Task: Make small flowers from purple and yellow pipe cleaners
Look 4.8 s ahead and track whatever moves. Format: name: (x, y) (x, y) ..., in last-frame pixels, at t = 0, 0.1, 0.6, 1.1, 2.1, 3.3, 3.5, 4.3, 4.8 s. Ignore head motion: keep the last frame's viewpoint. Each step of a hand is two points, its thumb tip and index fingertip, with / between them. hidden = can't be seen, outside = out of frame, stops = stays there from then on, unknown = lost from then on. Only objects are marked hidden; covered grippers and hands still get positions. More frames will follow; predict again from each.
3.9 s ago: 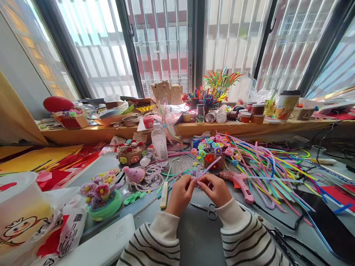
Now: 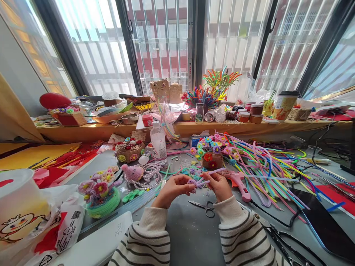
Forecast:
purple pipe cleaner flower: (199, 181) (198, 179) (196, 177) (196, 177) (196, 173) (191, 174) (192, 175) (195, 176) (195, 177)
left hand: (196, 187)/(194, 185) (193, 181)/(193, 182) (193, 179)/(192, 181) (194, 178)/(194, 179) (197, 178)/(196, 183) (190, 175)/(191, 186) (190, 174)/(191, 186) (194, 177)/(194, 186) (194, 177)/(195, 185)
right hand: (204, 174)/(201, 177) (204, 173)/(201, 177) (198, 178)/(198, 176) (197, 179)/(198, 183) (200, 178)/(198, 184) (202, 174)/(199, 180) (199, 177)/(197, 180) (198, 177)/(194, 180) (197, 178)/(195, 182)

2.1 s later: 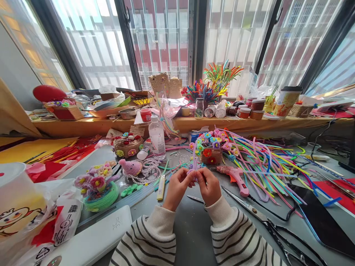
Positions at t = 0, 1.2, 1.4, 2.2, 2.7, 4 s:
left hand: (195, 173)/(194, 178) (188, 170)/(189, 181) (188, 170)/(189, 181) (192, 172)/(192, 181) stops
right hand: (198, 173)/(196, 179) (200, 170)/(197, 175) (197, 173)/(195, 175) (196, 172)/(192, 175) (195, 173)/(193, 178) (199, 170)/(200, 171)

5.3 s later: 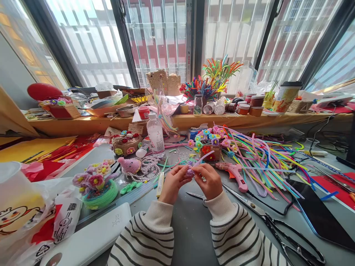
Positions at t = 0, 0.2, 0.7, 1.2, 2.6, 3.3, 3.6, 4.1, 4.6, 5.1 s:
left hand: (187, 167)/(188, 167) (189, 168)/(190, 167) (190, 171)/(190, 170) (189, 171)/(187, 168) (196, 178)/(201, 172) (190, 170)/(190, 167) (191, 171)/(190, 169) (192, 173)/(196, 171) (193, 172)/(194, 167) (193, 172)/(193, 169)
right hand: (196, 173)/(190, 169) (196, 173)/(190, 171) (196, 169)/(196, 171) (200, 167)/(199, 162) (197, 169)/(200, 175) (195, 171)/(192, 169) (195, 171)/(194, 172) (197, 169)/(198, 173) (197, 167)/(197, 170) (202, 164)/(197, 169)

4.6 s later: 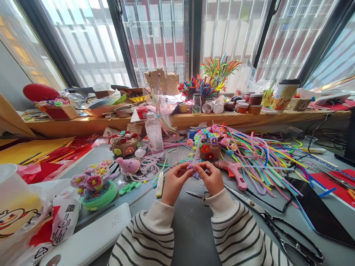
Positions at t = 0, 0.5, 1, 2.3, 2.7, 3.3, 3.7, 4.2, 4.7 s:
purple pipe cleaner flower: (192, 167) (193, 167) (189, 169) (189, 166) (188, 168) (189, 168) (181, 165) (181, 163) (184, 163)
small silver scissors: (200, 197) (200, 197) (200, 197) (200, 197) (200, 197) (200, 197) (200, 197) (199, 192) (198, 174)
left hand: (193, 171)/(193, 166) (193, 171)/(192, 168) (190, 168)/(191, 170) (191, 167)/(190, 179) (187, 167)/(187, 178) (193, 169)/(193, 174) (186, 165)/(187, 167) (184, 164)/(186, 161) (186, 166)/(185, 163)
right hand: (196, 166)/(196, 169) (201, 163)/(196, 168) (194, 167)/(194, 173) (194, 169)/(193, 176) unknown

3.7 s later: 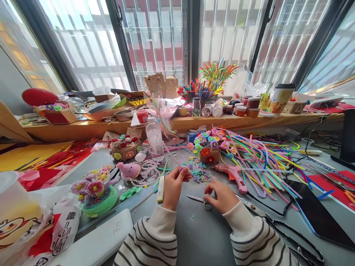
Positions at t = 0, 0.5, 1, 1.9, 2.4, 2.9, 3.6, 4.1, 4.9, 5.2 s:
small silver scissors: (202, 200) (201, 197) (201, 179) (198, 184) stops
left hand: (187, 169)/(188, 171) (185, 168)/(187, 165) (187, 170)/(186, 167) (188, 170)/(187, 169) (186, 170)/(185, 167) (187, 170)/(186, 167) (186, 169)/(186, 166) (190, 171)/(188, 169) (188, 170)/(182, 164) (187, 171)/(181, 165)
right hand: (206, 195)/(206, 194) (208, 202)/(208, 201) (193, 182)/(196, 190) (189, 190)/(200, 197) (189, 190)/(200, 197) (189, 191)/(200, 196) (190, 189)/(201, 196) (189, 191)/(200, 196) stops

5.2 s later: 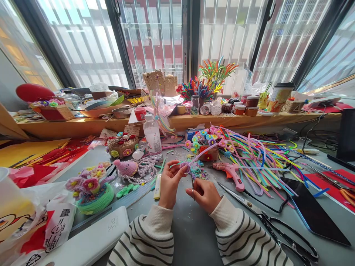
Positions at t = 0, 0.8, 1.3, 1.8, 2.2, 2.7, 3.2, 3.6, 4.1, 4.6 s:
purple pipe cleaner flower: (186, 166) (186, 166) (185, 166) (184, 166) (183, 165) (185, 167) (186, 169) (184, 168) (185, 168) (171, 166)
small silver scissors: (193, 182) (193, 181) (192, 180) (192, 182) (191, 181) (194, 180) (193, 180) (193, 178) (193, 180) (210, 178)
left hand: (185, 169)/(179, 162) (185, 168)/(179, 164) (184, 168)/(178, 164) (183, 167)/(175, 162) (181, 166)/(174, 162) (181, 167)/(175, 162) (185, 168)/(177, 162) (183, 167)/(176, 163) (185, 168)/(177, 163) (170, 163)/(162, 161)
right hand: (186, 190)/(197, 195) (186, 191)/(197, 196) (187, 188)/(197, 196) (185, 191)/(197, 196) (186, 190)/(199, 196) (185, 190)/(196, 194) (186, 189)/(195, 194) (187, 187)/(197, 194) (187, 188)/(196, 194) (204, 177)/(201, 181)

